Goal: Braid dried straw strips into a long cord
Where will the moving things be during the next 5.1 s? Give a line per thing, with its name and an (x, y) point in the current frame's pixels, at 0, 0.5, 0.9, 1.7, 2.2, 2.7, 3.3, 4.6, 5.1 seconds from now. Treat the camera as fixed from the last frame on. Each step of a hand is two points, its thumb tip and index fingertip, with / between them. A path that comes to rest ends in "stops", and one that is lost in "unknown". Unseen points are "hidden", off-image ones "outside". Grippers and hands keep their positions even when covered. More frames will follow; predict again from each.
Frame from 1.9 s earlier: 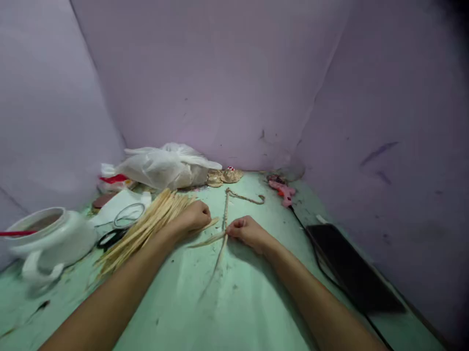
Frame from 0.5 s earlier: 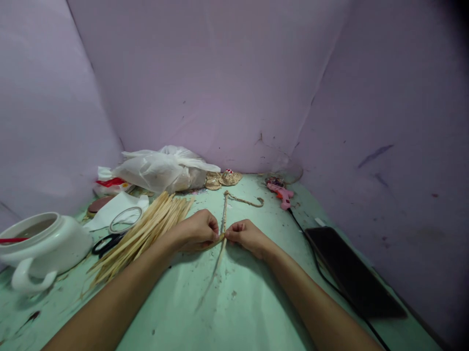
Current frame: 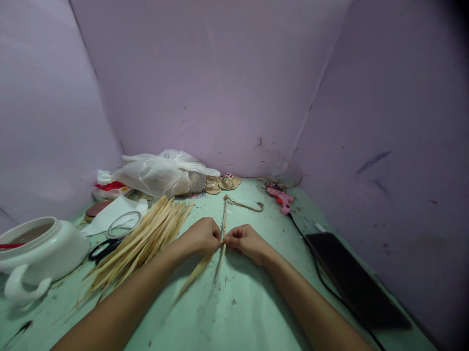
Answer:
dried straw strip: (196, 272) (212, 287) (244, 279) (251, 266) (253, 268) (251, 270) hidden (258, 286) (255, 287)
left hand: (218, 243)/(218, 249) (226, 247)/(223, 248) (230, 248)/(224, 232) (225, 245)/(225, 245) (225, 242)/(221, 241) (225, 242)/(223, 241) (227, 246)/(224, 247) (222, 247)/(223, 248) (191, 213)/(192, 213)
right hand: (224, 241)/(228, 247) (226, 241)/(224, 245) (226, 240)/(225, 243) (226, 239)/(230, 247) (228, 243)/(229, 246) (228, 242)/(228, 243) (236, 247)/(232, 248) (228, 243)/(229, 250) (227, 244)/(228, 249)

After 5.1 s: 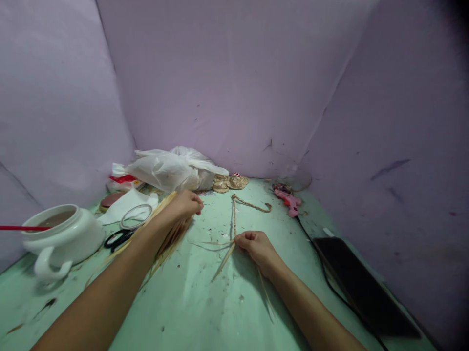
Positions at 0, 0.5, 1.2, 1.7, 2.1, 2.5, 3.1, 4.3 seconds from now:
dried straw strip: hidden hidden (191, 234) (197, 241) (200, 235) (216, 221) stops
dried straw strip: hidden hidden hidden hidden hidden (172, 236) (192, 240) (192, 266)
left hand: (202, 209)/(202, 210) (192, 213)/(192, 214) (197, 210)/(193, 212) (205, 221)/(207, 221) (205, 223)/(206, 226) (203, 212)/(203, 215) (217, 234)/(216, 235) (228, 242)/(230, 249)

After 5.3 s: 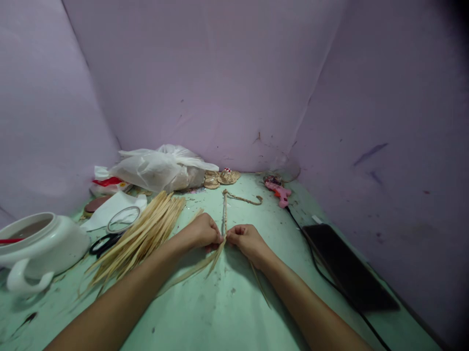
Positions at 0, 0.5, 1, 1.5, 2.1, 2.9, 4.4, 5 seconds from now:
dried straw strip: (183, 277) (188, 286) (191, 277) (232, 295) (263, 285) (262, 282) (287, 295) (262, 274)
left hand: (222, 240)/(219, 245) (218, 237)/(219, 242) (221, 238)/(219, 238) (234, 236)/(222, 236) (229, 239)/(226, 241) (224, 241)/(223, 241) (224, 243)/(224, 243) (229, 237)/(221, 240)
right hand: (227, 237)/(228, 242) (225, 236)/(227, 243) (227, 238)/(226, 242) (227, 238)/(226, 240) (228, 236)/(229, 240) (227, 238)/(227, 239) (223, 264)/(222, 255) (237, 231)/(234, 231)

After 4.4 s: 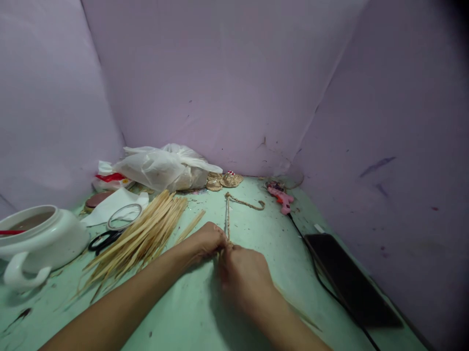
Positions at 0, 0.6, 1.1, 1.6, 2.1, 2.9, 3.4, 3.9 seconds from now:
dried straw strip: (289, 305) (264, 282) (265, 309) (255, 305) (255, 302) (265, 313) hidden hidden
left hand: (226, 247)/(226, 247) (231, 241)/(223, 244) (225, 246)/(225, 248) (221, 245)/(218, 248) (235, 257)/(235, 256) (223, 248)/(223, 251) unknown
right hand: (224, 269)/(223, 259) (240, 236)/(236, 236) (228, 243)/(232, 252) (228, 244)/(229, 251) (229, 245)/(228, 246) (228, 247)/(226, 249) (233, 257)/(229, 259) (226, 277)/(220, 261)

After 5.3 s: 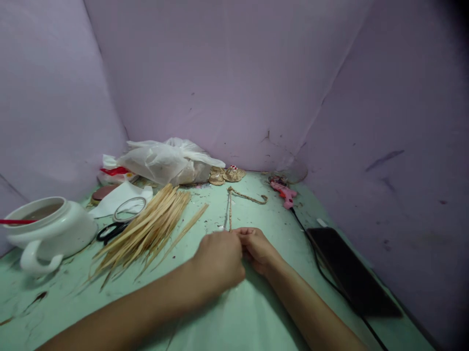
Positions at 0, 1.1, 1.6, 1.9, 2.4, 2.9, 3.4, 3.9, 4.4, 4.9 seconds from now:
braided straw cord: (230, 209) (231, 210) (228, 219) (227, 216) (226, 209) (231, 208) stops
dried straw strip: (182, 234) (182, 234) (182, 234) (189, 231) (277, 226) (266, 264) (267, 278) (267, 276) (271, 285) (270, 281)
right hand: (229, 237)/(229, 237) (255, 240)/(255, 243) (211, 205)/(216, 212) (195, 211)/(197, 208) (256, 202)/(259, 207) (237, 238)/(232, 240) (246, 244)/(235, 241) (241, 245)/(231, 242) (234, 239)/(234, 239) (235, 247)/(233, 240)

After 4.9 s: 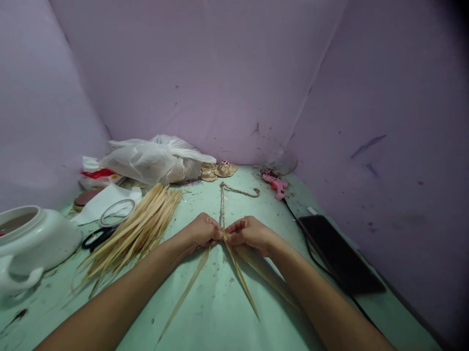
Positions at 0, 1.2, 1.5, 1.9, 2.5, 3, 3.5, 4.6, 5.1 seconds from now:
dried straw strip: (264, 273) (256, 259) (228, 276) (188, 301) (174, 289) (183, 299) (188, 289) (181, 296) (182, 299)
right hand: (229, 243)/(227, 236) (229, 240)/(225, 235) (224, 240)/(221, 232) (223, 246)/(227, 215) (227, 235)/(223, 227) (227, 239)/(226, 243) (216, 254)/(212, 257) (213, 237)/(213, 242) (219, 237)/(221, 239)

